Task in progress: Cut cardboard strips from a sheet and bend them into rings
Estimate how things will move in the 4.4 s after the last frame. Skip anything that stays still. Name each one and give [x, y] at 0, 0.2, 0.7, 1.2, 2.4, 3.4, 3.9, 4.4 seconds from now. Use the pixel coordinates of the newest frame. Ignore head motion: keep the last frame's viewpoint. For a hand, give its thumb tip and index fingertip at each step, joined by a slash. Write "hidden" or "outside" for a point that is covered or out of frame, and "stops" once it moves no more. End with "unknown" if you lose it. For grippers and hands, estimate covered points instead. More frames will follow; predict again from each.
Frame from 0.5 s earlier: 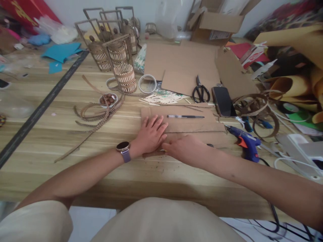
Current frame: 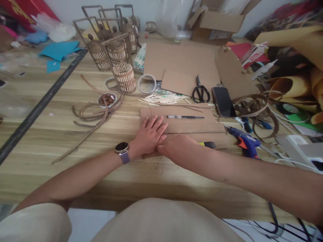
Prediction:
yellow and black utility knife: [203, 145] [207, 144] [191, 149] [185, 146] hidden [182, 148] [188, 150] [197, 145]

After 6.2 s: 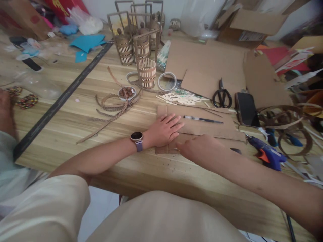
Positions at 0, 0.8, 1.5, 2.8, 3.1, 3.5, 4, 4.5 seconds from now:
brown cardboard sheet with Face print: [196, 144] [197, 143] [195, 139] [214, 118] [209, 113] [211, 113] [226, 108] [180, 124]
yellow and black utility knife: [211, 150] [209, 154] [192, 176] stops
left hand: [178, 133]/[183, 124] [178, 133]/[183, 123] [171, 144]/[172, 132] [173, 101]/[168, 107] [174, 89]/[171, 94] [183, 91]/[167, 99] [190, 126]/[194, 109] [170, 140]/[188, 134]
right hand: [191, 147]/[184, 150] [190, 150]/[184, 152] [223, 162]/[219, 145] [286, 113]/[263, 111] [272, 101]/[255, 100] [282, 107]/[259, 102] [290, 137]/[282, 132] [198, 185]/[197, 171]

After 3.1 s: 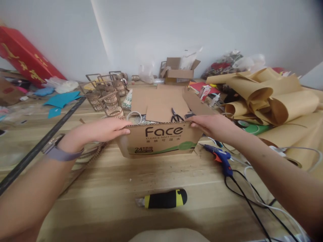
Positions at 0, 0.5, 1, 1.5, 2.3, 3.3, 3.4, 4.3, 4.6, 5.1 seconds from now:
brown cardboard sheet with Face print: [160, 139] [159, 139] [157, 138] [147, 152] [142, 159] [143, 162] [144, 163] [146, 157] stops
yellow and black utility knife: [163, 200] [163, 200] [163, 200] [163, 200] [206, 181] [210, 182] [211, 185] [206, 174] stops
left hand: [130, 130]/[132, 132] [134, 131]/[129, 136] [138, 156]/[143, 141] [142, 170]/[156, 159] [141, 177]/[157, 167] [148, 189]/[155, 176] [148, 190]/[156, 178] [166, 177]/[172, 168] [174, 177]/[184, 166] [177, 169]/[184, 160]
right hand: [191, 123]/[186, 122] [193, 127]/[186, 124] [192, 146]/[186, 145] [172, 209]/[168, 193] [213, 190]/[204, 190] [212, 192]/[207, 181] [213, 196]/[205, 180] [206, 178]/[198, 167] stops

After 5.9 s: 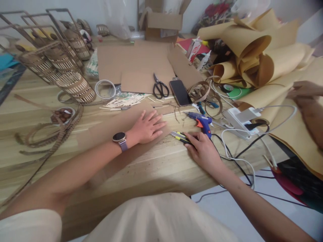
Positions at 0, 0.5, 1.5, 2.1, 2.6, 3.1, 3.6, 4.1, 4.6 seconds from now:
brown cardboard sheet with Face print: [124, 136] [124, 137] [126, 140] [126, 142] [126, 143] [126, 142] [131, 136] stops
yellow and black utility knife: [186, 141] [184, 141] [181, 141] [178, 142] [177, 138] [174, 141] [174, 130] [173, 137] [171, 134]
left hand: [161, 132]/[166, 123] [161, 130]/[166, 122] [142, 137]/[149, 126] [143, 135]/[149, 125] [134, 142]/[141, 130] [135, 141]/[141, 130] [133, 140]/[138, 127] [133, 140]/[139, 127] [127, 154]/[134, 138]
right hand: [186, 142]/[182, 133] [184, 144]/[179, 134] [183, 144]/[177, 135] [179, 145]/[174, 136] [179, 141]/[174, 132] [176, 145]/[171, 135] [175, 133]/[170, 126] [174, 139]/[170, 130] [172, 138]/[167, 130]

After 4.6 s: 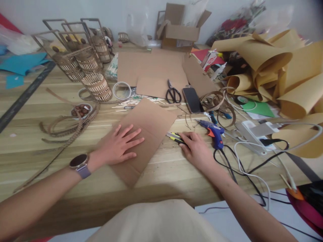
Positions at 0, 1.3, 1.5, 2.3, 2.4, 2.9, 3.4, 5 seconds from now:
yellow and black utility knife: [181, 140] [175, 152] [173, 153] [168, 172] [166, 170] [164, 176] [163, 174] [161, 181]
left hand: [137, 155]/[144, 140] [136, 155]/[142, 140] [136, 154]/[142, 140] [136, 155]/[142, 139] [136, 154]/[142, 139] [137, 154]/[143, 139] [128, 147]/[127, 132] [114, 140]/[108, 135]
right hand: [182, 145]/[177, 136] [176, 155]/[170, 145] [175, 160]/[169, 149] [171, 175]/[163, 162] [170, 177]/[162, 164] [168, 180]/[160, 167] [166, 179]/[159, 166] [163, 183]/[154, 170]

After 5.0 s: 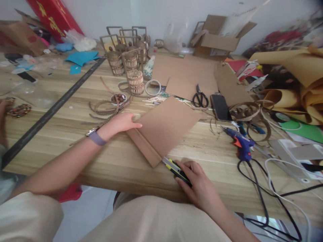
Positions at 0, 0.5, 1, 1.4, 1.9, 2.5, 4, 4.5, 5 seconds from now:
brown cardboard sheet with Face print: [164, 128] [161, 111] [192, 174] [193, 180] [187, 181] [183, 178] [182, 177] [185, 182] [223, 49]
yellow and black utility knife: [179, 173] [200, 172] [216, 140] [168, 149] [161, 152] [159, 153] hidden [200, 122] [200, 139]
left hand: [142, 127]/[136, 122] [138, 109]/[133, 104] [143, 193]/[156, 186] [138, 174]/[144, 167] [136, 173]/[142, 164] [137, 173]/[142, 163] [135, 171]/[141, 163] [135, 166]/[140, 163] [136, 108]/[135, 111]
right hand: [180, 175]/[174, 162] [201, 174]/[195, 162] [199, 150]/[190, 145] [163, 150]/[162, 153] [160, 152]/[157, 155] [160, 152]/[157, 156] unknown

